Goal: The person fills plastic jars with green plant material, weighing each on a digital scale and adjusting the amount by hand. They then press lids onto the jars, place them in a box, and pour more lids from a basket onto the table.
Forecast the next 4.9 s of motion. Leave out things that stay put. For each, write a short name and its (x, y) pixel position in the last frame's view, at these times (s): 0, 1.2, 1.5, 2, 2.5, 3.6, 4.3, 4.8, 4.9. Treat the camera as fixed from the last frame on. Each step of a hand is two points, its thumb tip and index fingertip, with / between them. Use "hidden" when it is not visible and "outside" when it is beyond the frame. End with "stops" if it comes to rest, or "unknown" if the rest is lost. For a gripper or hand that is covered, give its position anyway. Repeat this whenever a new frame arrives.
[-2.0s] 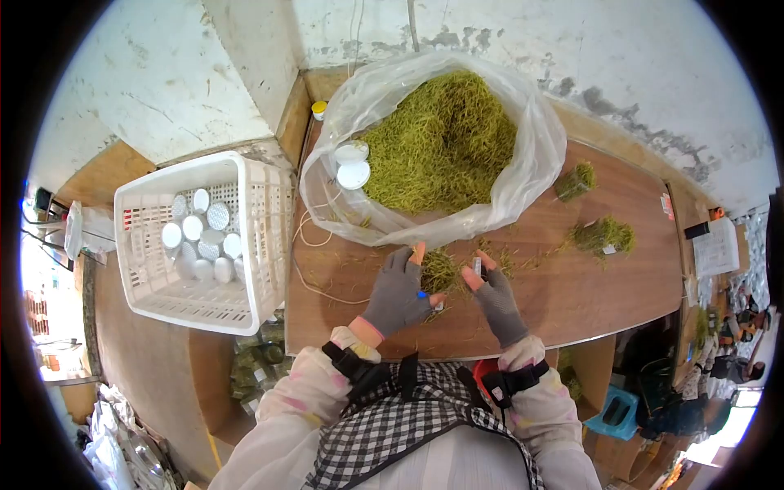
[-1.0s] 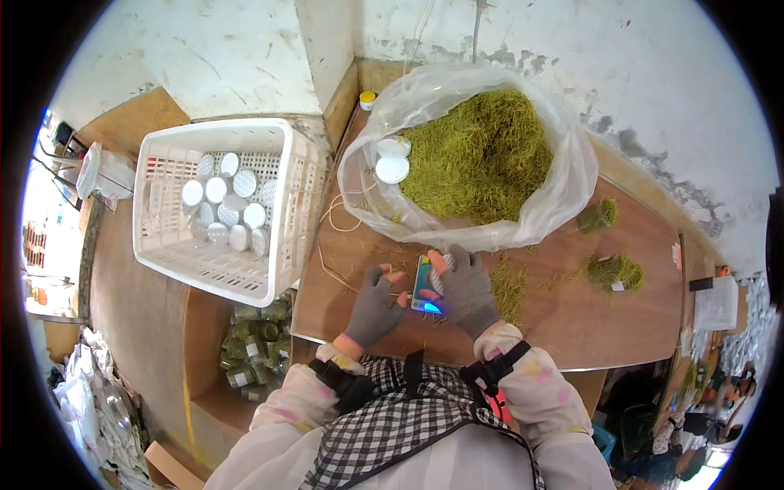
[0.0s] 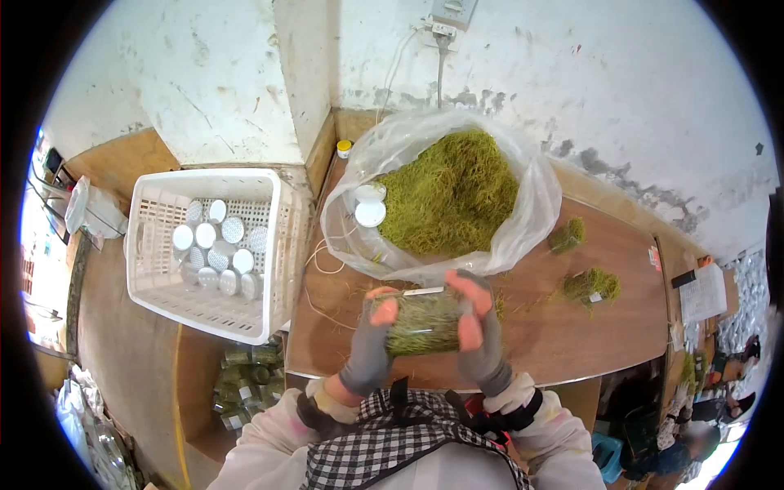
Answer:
clear jar of green herbs: (419, 322) (250, 389) (251, 363) (251, 363) hidden hidden hidden hidden hidden
white plastic basket: (214, 252) (214, 252) (214, 252) (214, 252) (215, 254) (221, 222) (198, 231) (249, 241) (253, 243)
pile of white and silver lids: (219, 249) (219, 249) (219, 249) (219, 249) (219, 249) (214, 270) (238, 282) (252, 274) (252, 274)
left hand: (390, 300)/(401, 284) (243, 394)/(255, 386) (306, 372)/(314, 373) (171, 325)/(169, 321) (171, 303)/(170, 297) (77, 340)/(59, 323) (62, 309)/(46, 267) (72, 350)/(55, 255) (69, 346)/(57, 258)
right hand: (466, 304)/(449, 276) (427, 328)/(423, 311) (444, 335)/(444, 324) (459, 326)/(459, 315) (265, 293)/(282, 255) (354, 305)/(339, 281) (346, 318)/(336, 299) (385, 317)/(385, 302) (394, 311)/(395, 295)

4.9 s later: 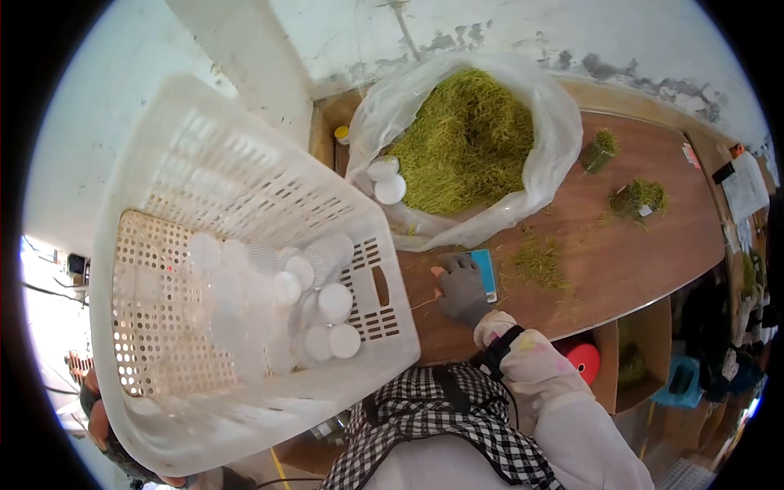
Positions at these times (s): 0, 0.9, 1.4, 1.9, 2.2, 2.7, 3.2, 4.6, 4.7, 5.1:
white plastic basket: (239, 288) (232, 291) (220, 286) (223, 244) (228, 232) (247, 210) (275, 169) (208, 121) (184, 143) (135, 283)
pile of white and silver lids: (277, 301) (280, 303) (304, 307) (333, 256) hidden hidden hidden (449, 195) (431, 191) (431, 191)
blue digital scale: (478, 274) (499, 294) stops
left hand: (119, 440)/(87, 369) (181, 453)/(125, 398) (206, 461)/(122, 396) (148, 379)/(144, 357) (169, 363)/(164, 346) (138, 359)/(137, 334) (72, 344)/(85, 269) unknown
right hand: (441, 286)/(437, 269) (433, 294)/(431, 257) (346, 405)/(322, 384) (349, 358)/(346, 342) (359, 349)/(360, 328) (444, 328)/(433, 311) (468, 317)/(450, 300) (449, 306)/(433, 288) (447, 312)/(432, 296) (404, 368)/(405, 348)

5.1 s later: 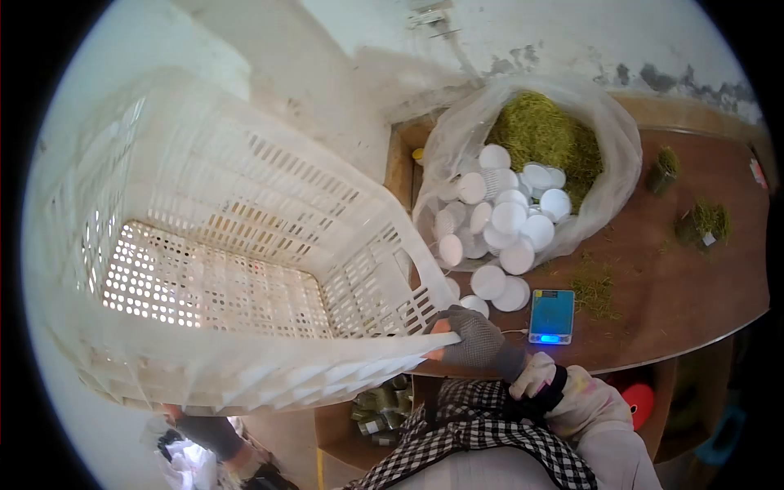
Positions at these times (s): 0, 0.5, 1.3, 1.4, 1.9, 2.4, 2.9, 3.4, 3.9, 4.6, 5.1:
white plastic basket: (227, 257) (281, 339) (329, 269) stops
left hand: (178, 405)/(167, 387) (241, 404)/(250, 394) (317, 323)/(326, 317) (328, 333)/(335, 328) (467, 334)/(467, 333) (524, 332)/(516, 324) (526, 338)/(520, 330) (524, 340)/(518, 333) (522, 339)/(518, 331) (474, 341)/(472, 334) (466, 343)/(465, 336)
right hand: (430, 358)/(436, 342) (320, 360)/(327, 344) (364, 328)/(355, 313) (406, 325)/(398, 308) (561, 335)/(564, 322) (586, 292)/(584, 285) (586, 294)/(582, 288) (580, 330)/(578, 325) (605, 338)/(602, 333) (581, 352)/(580, 347) (655, 319)/(665, 311)

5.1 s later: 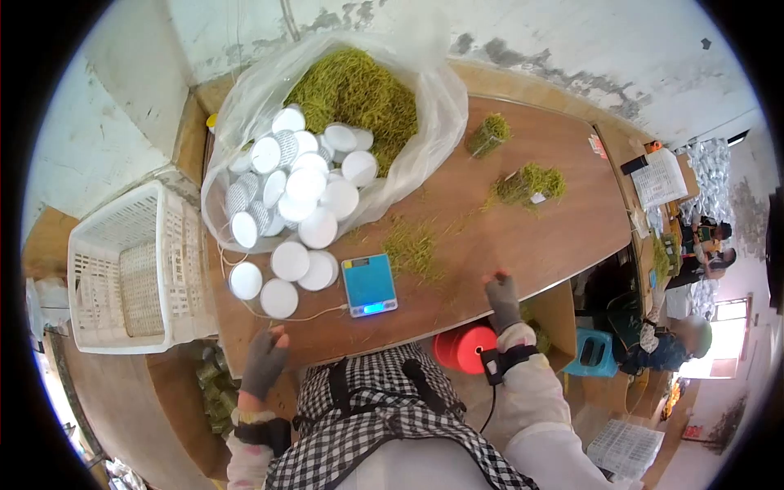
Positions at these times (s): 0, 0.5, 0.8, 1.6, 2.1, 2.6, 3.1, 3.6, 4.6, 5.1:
clear jar of green herbs: (488, 136) (488, 136) (488, 136) (484, 133) (507, 205) (415, 276) (363, 274) (370, 274) stops
clear jar of green herbs: (543, 187) (545, 186) (520, 191) (468, 230) stops
clear jar of green herbs: (517, 186) (518, 185) (496, 187) (441, 199) stops
left hand: (285, 336)/(281, 327) (333, 344)/(325, 341) (344, 334)/(335, 330) (343, 363)/(332, 359) (347, 327)/(336, 327) (282, 339)/(275, 330) (253, 358)/(250, 349) (264, 344)/(259, 335) (316, 307)/(300, 272) (312, 303)/(294, 268)
right hand: (484, 273)/(494, 264) (567, 172)/(566, 173) (533, 175)/(528, 170) (484, 136)/(496, 107) (515, 209)/(521, 177) (425, 296)/(435, 233) (362, 298)/(361, 238) (425, 329)/(431, 307) (414, 305)/(418, 271) (413, 305)/(421, 270)

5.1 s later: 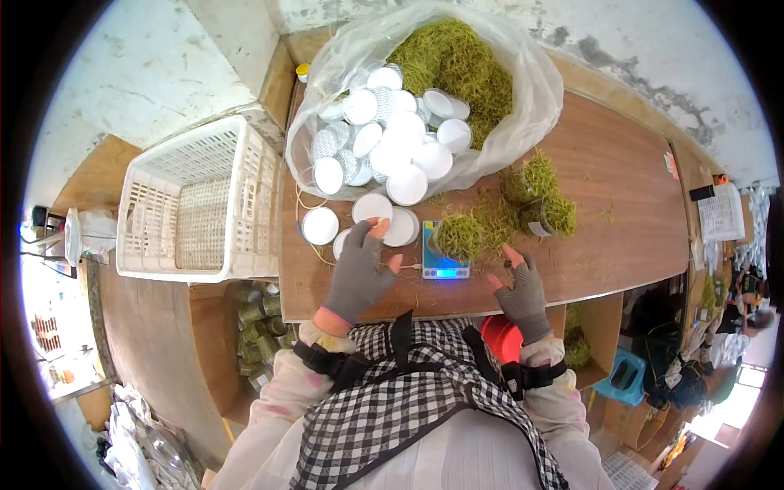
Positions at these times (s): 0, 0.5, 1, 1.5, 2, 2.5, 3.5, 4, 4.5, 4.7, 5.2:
handful of green herbs: hidden hidden hidden hidden (512, 91) (488, 197) (466, 229) hidden hidden hidden hidden
left hand: (396, 255)/(385, 216) (446, 253)/(447, 230) (445, 243)/(441, 233) (446, 241)/(443, 226) (447, 244)/(444, 231) (448, 246)/(444, 225) (455, 247)/(462, 223) (373, 257)/(365, 232) (364, 266)/(356, 246) (363, 269)/(356, 248) (344, 272)/(336, 254)
right hand: (491, 277)/(506, 243) (467, 254)/(470, 232) (481, 87)/(492, 71) (473, 43)/(479, 33) (514, 84)/(526, 80) (498, 201)/(505, 186) (478, 251)/(476, 239) (484, 259)/(483, 258) (464, 214)/(466, 202) (468, 205)/(471, 196) (516, 300)/(520, 297)

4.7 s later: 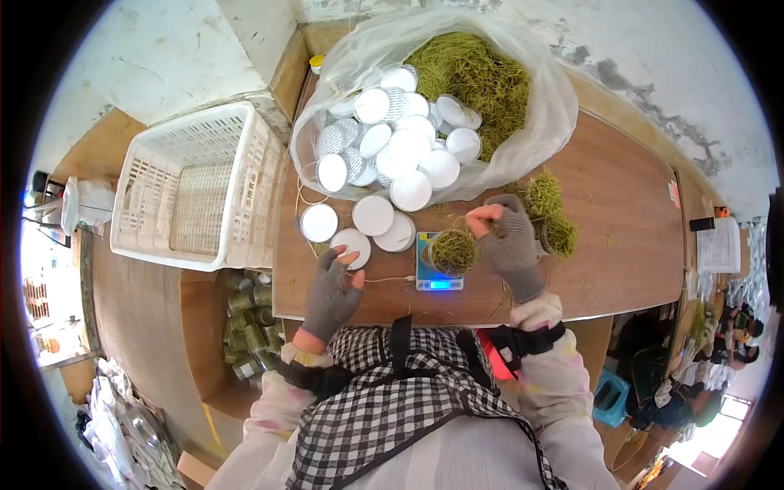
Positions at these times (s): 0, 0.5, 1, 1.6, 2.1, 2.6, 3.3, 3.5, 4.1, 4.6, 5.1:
clear jar of green herbs: (451, 251) (451, 251) (451, 251) (451, 251) (443, 250) (436, 248) (428, 250) (435, 240) (424, 264) (481, 258) (452, 241)
round silver jar lid: (372, 214) (372, 214) (372, 214) (372, 215) (443, 247) (446, 244) (474, 244) (489, 239) hidden hidden (508, 229)
left hand: (359, 273)/(354, 251) (340, 273)/(334, 254) (344, 271)/(332, 244) (369, 238)/(367, 225) (456, 260)/(451, 254) (425, 269)/(427, 230) (409, 230)/(422, 220) (423, 241)/(414, 212) (398, 231)/(402, 212) (495, 286)/(480, 218) (411, 213)/(433, 193)
right hand: (473, 220)/(476, 211) (508, 316)/(513, 313) (503, 292)/(508, 276) (500, 287)/(505, 268) (438, 286)/(468, 218) (431, 252)/(452, 205) (439, 257)/(463, 198) (457, 253)/(478, 193) (466, 254)/(477, 211) (538, 222)/(512, 196) (564, 254)/(540, 176)

